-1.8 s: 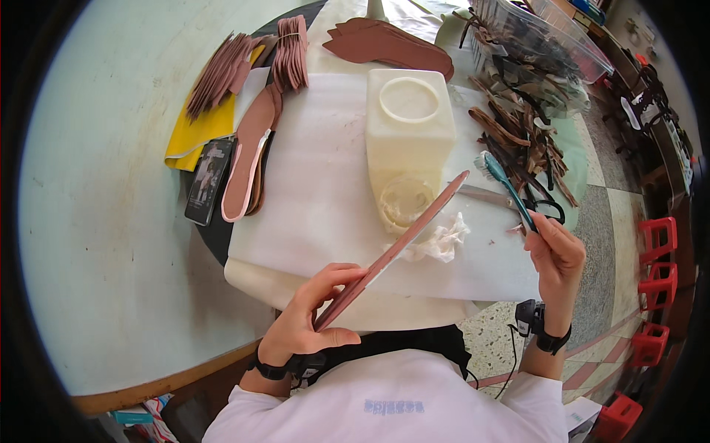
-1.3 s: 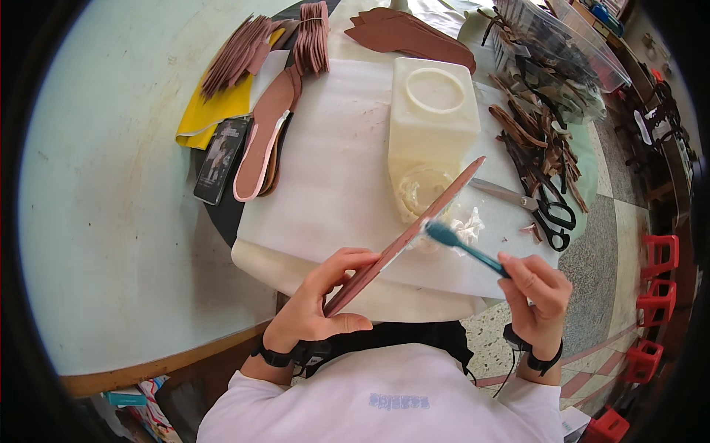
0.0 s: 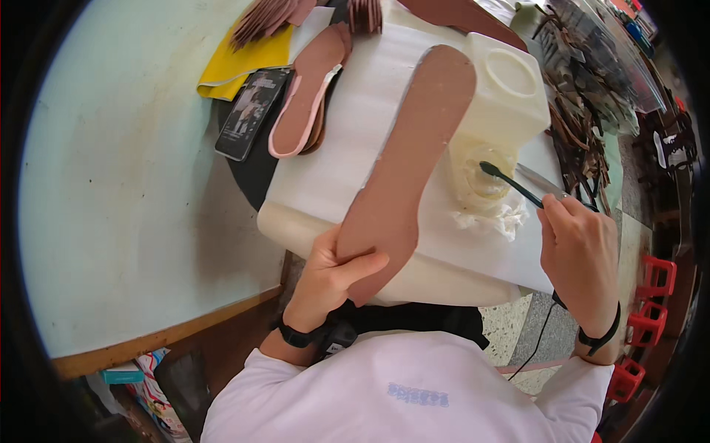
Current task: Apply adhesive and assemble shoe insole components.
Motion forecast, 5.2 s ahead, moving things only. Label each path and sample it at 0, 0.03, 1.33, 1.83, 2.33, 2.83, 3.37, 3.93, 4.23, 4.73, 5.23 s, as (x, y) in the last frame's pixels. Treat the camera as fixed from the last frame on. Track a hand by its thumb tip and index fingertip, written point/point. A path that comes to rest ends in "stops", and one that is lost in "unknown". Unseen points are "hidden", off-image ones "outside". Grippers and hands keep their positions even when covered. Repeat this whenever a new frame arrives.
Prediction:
reddish-brown insole: (406, 172) (405, 172) (434, 178) (445, 186) (462, 198) (465, 214) (465, 227) (458, 231) (458, 237) (451, 234) (448, 231)
teal and white toothbrush: (535, 200) (534, 199) (538, 217) (539, 221) (536, 225) (537, 254) (547, 243) (530, 264) (575, 216) (528, 256) (515, 265)
left hand: (384, 256)/(388, 224) (383, 256)/(388, 226) (414, 250)/(409, 200) (427, 252)/(416, 207) (436, 262)/(426, 216) (433, 274)/(439, 220) (434, 278)/(444, 227) (425, 286)/(438, 240) (420, 290)/(434, 245) (412, 289)/(430, 241) (407, 286)/(427, 237)
right hand: (549, 215)/(555, 217) (549, 215)/(555, 217) (549, 237)/(551, 219) (550, 243)/(552, 225) (550, 244)/(553, 228) (542, 271)/(540, 252) (547, 261)/(550, 242) (537, 269)/(540, 251) (562, 243)/(572, 224) (535, 265)/(543, 248) (525, 270)/(529, 254)

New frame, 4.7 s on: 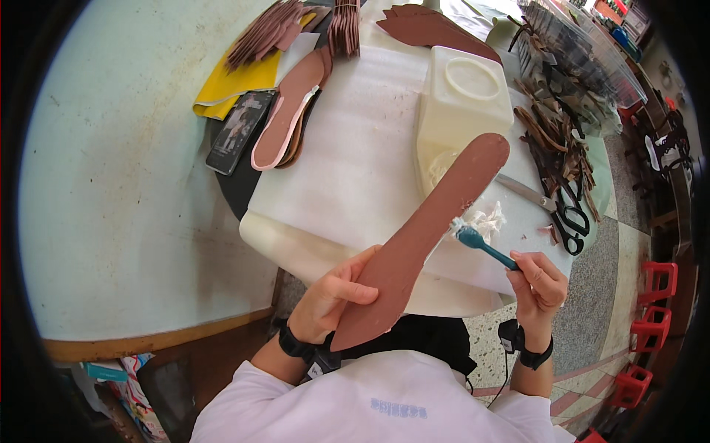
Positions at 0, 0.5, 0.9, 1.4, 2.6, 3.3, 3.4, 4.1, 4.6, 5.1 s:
reddish-brown insole: (419, 239) (415, 236) (416, 241) (420, 243) (393, 257) (367, 269) (365, 269) (366, 268) (361, 267) (360, 261)
teal and white toothbrush: (505, 260) (491, 269) (552, 206) (552, 225) (525, 274) (518, 278) (522, 282) (522, 278) (530, 264) (517, 265)
left hand: (377, 292)/(401, 249) (373, 289)/(397, 245) (371, 295)/(393, 254) (369, 299)/(391, 256) (339, 313)/(346, 269) (319, 306)/(310, 284) (319, 308)/(310, 285) (320, 306)/(314, 285) (316, 305)/(310, 283) (323, 308)/(316, 283)
right hand: (514, 269)/(519, 250) (502, 274)/(505, 257) (546, 233)/(550, 215) (541, 249)/(548, 230) (518, 281)/(528, 262) (523, 287)/(527, 268) (528, 291)/(530, 273) (526, 289)/(530, 270) (533, 277)/(535, 259) (516, 279)/(520, 258)

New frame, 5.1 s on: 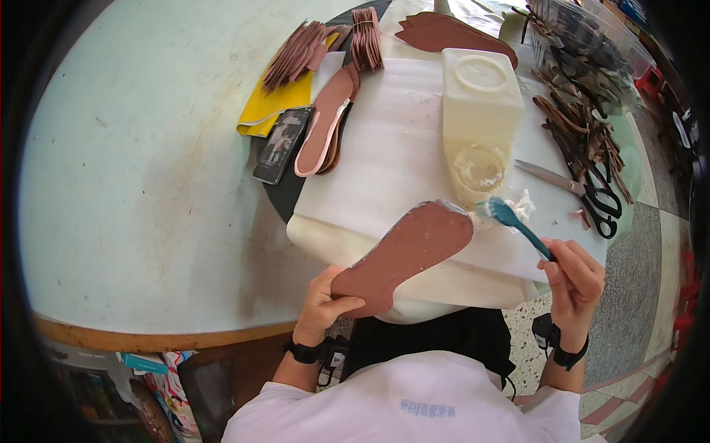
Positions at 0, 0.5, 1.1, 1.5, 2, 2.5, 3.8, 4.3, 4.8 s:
reddish-brown insole: (399, 257) (404, 251) (371, 225) (360, 220) (394, 200) (424, 175) (442, 188) (450, 179) (454, 168)
teal and white toothbrush: (540, 246) (534, 245) (542, 212) (534, 199) (543, 193) (532, 200) stops
long dark binding strip: hidden hidden hidden hidden hidden hidden hidden (590, 15) (612, 9)
left hand: (364, 302)/(358, 278) (368, 304)/(363, 271) (356, 299)/(366, 254) (353, 288)/(362, 247) (375, 268)/(391, 230) (399, 266)/(406, 214) (410, 246)/(408, 207) (415, 237)/(415, 203) (414, 234)/(414, 201)
right hand: (545, 264)/(547, 242) (538, 263)/(539, 240) (549, 233)/(550, 212) (544, 214)/(544, 195) (551, 213)/(552, 193) (536, 221)/(545, 191) (588, 22)/(599, 45) (598, 16)/(606, 27) unknown

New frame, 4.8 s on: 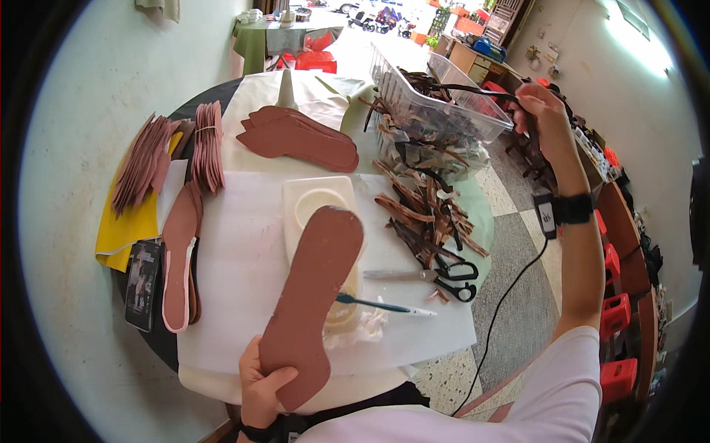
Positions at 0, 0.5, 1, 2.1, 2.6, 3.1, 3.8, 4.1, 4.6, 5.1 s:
reddish-brown insole: (311, 302) (320, 313) (407, 360) (425, 383) (417, 431) (418, 430) (415, 426) (412, 424) stops
long dark binding strip: (475, 90) (666, 231) (465, 401) (428, 399) (440, 384) (423, 408) (420, 410) stops
left hand: (295, 371)/(284, 340) (304, 372)/(297, 346) (376, 390)/(382, 373) (407, 399)/(412, 378) (381, 430)/(388, 425) (390, 430)/(402, 414) (383, 424)/(398, 415) stops

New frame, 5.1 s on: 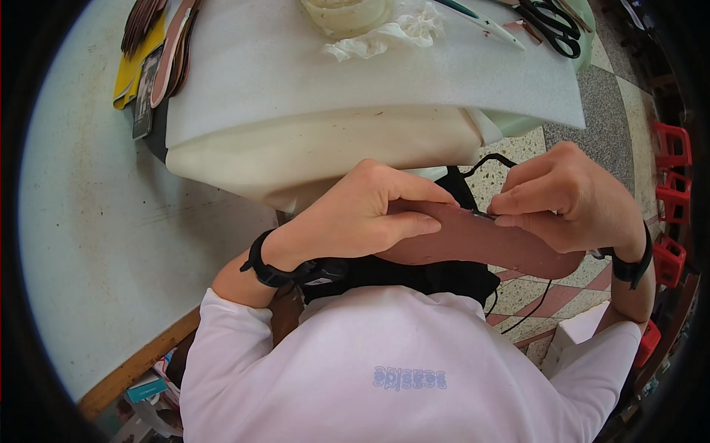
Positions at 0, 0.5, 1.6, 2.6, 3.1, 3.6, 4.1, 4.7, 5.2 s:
reddish-brown insole: (468, 239) (461, 237) (459, 244) (451, 240) (450, 236) (446, 236) (438, 231) (434, 232) (482, 233)
left hand: (428, 229)/(451, 210) (418, 224)/(438, 220) (410, 231)/(455, 216) (399, 230)/(444, 213) (388, 223)/(445, 210) (387, 226)/(443, 211) (387, 234)/(446, 215) (399, 228)/(451, 208) (473, 228)/(487, 210)
right hand: (513, 221)/(507, 216) (512, 225)/(500, 221) (537, 217)/(531, 217) (545, 224)/(534, 219) (544, 226)/(536, 222) (526, 233)/(532, 226) (510, 221)/(526, 216) (517, 216)/(520, 213) (514, 234)/(511, 226)

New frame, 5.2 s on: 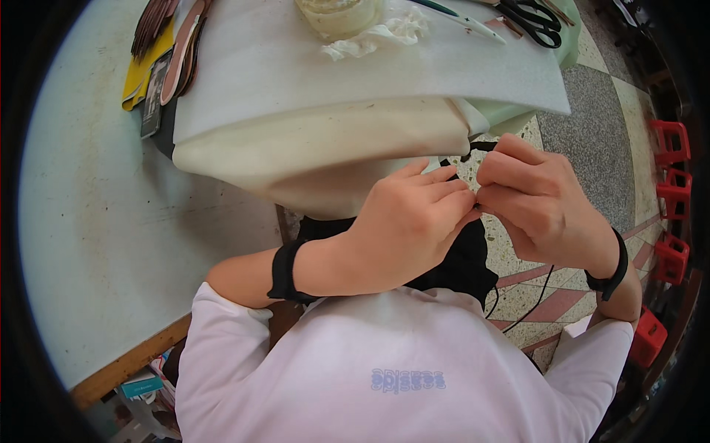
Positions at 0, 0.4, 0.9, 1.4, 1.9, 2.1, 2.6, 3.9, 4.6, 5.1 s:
reddish-brown insole: (470, 216) (463, 209) (449, 205) (440, 224) (433, 231) (430, 230) (424, 226) (423, 233) (420, 239) (421, 239)
long dark binding strip: (476, 205) (465, 201) (460, 193) (488, 203) (487, 205) (486, 201) (476, 193) (463, 193) (461, 198) (460, 199)
left hand: (462, 212)/(474, 192) (447, 209)/(458, 197) (442, 206)/(454, 193) (422, 215)/(438, 188) (412, 221)/(422, 197) (412, 221)/(420, 196) (408, 214)/(419, 194) (399, 221)/(429, 200) stops
right hand: (503, 216)/(499, 206) (494, 219)/(490, 205) (489, 198)/(492, 191) (517, 180)/(506, 175) (521, 192)/(497, 181) (516, 200)/(505, 187) (516, 186)/(511, 180) (495, 177)/(487, 171) (505, 187)/(490, 183) (495, 184)/(479, 179)

